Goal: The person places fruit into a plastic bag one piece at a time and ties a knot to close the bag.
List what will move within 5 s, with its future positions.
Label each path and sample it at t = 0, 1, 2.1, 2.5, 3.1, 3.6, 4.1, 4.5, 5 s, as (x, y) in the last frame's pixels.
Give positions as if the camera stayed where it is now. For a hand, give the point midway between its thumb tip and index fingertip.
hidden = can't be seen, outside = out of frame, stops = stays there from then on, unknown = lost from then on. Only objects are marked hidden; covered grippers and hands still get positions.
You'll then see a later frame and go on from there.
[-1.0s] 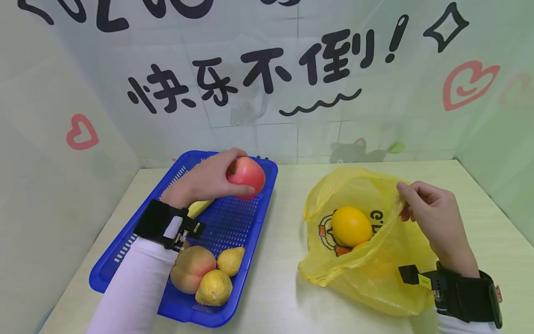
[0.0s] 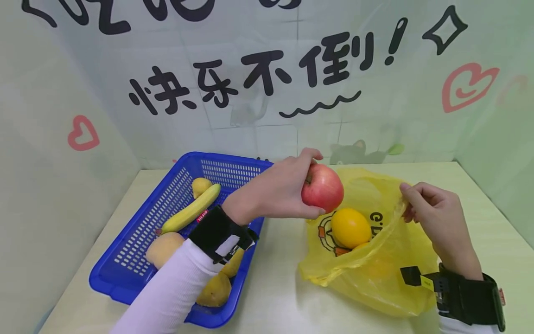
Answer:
red apple: (322, 189) (349, 230) (351, 258) (352, 257) (353, 257) (351, 261) stops
left hand: (318, 184) (342, 228) (346, 257) (346, 256) (352, 255) (352, 252) (349, 244) (329, 222) (306, 199)

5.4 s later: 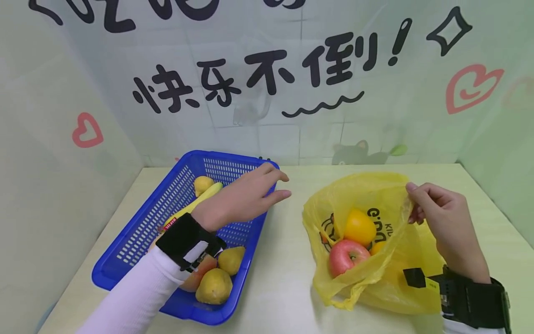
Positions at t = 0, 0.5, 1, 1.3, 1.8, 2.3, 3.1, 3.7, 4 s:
yellow banana: (199, 201) (199, 201) (210, 201) (209, 206) (210, 203) (211, 210) (212, 204) (229, 186) (241, 183)
left hand: (284, 187) (222, 175) (211, 201) (208, 200) (204, 206) (202, 211) (208, 202) (231, 188) (244, 187)

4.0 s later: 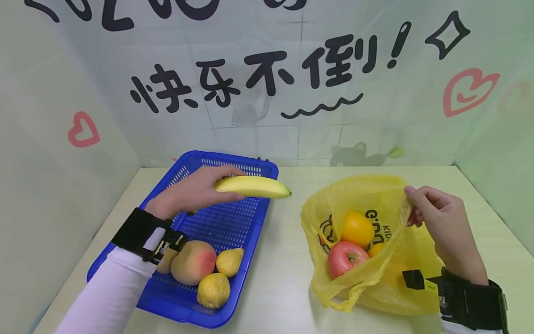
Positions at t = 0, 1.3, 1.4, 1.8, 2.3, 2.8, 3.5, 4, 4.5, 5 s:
yellow banana: (242, 186) (331, 202) (335, 203) (352, 214) (361, 221) (369, 222) (384, 231) (388, 238) hidden hidden
left hand: (243, 188) (311, 203) (315, 204) (329, 212) (342, 221) (351, 224) (372, 230) (376, 234) (375, 237) (376, 233)

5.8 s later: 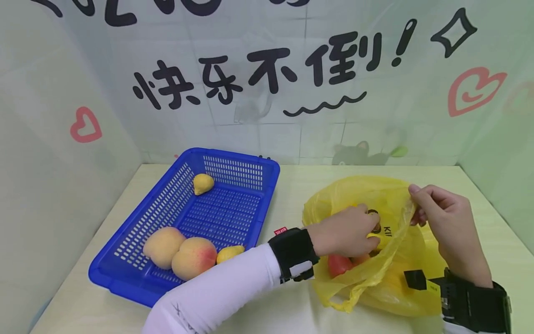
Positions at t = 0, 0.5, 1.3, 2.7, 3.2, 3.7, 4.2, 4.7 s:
left hand: (368, 235) (347, 218) (273, 194) (211, 250) (209, 258) (209, 257) (207, 248) (210, 241)

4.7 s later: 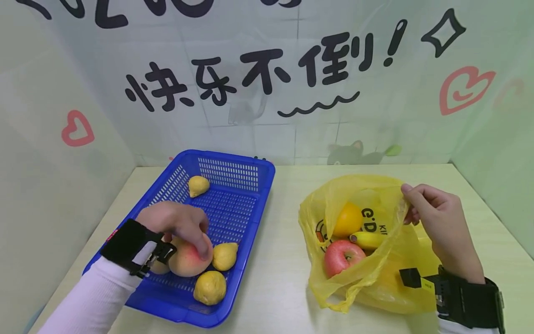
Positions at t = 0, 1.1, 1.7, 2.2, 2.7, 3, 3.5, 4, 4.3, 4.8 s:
peach with red blush: (190, 254) (236, 210) (281, 216) (332, 224) (345, 228) (346, 227) (354, 226) (361, 231) (364, 234) (368, 232)
left hand: (205, 243) (243, 203) (289, 207) (335, 216) (347, 220) (347, 220) (354, 217) (361, 222) (364, 223) (365, 219)

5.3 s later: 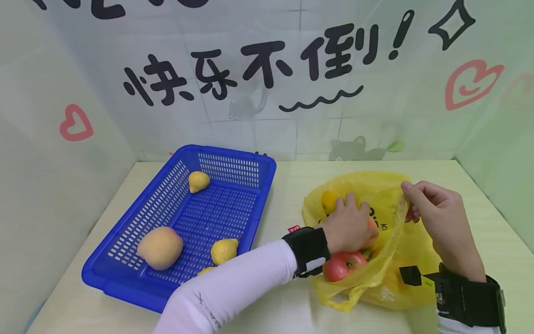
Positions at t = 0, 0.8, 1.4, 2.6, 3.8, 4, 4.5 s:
peach with red blush: (364, 231) (356, 232) (349, 231) stops
left hand: (362, 222) (356, 219) (345, 214) (262, 186) (175, 246) (174, 250) (182, 250)

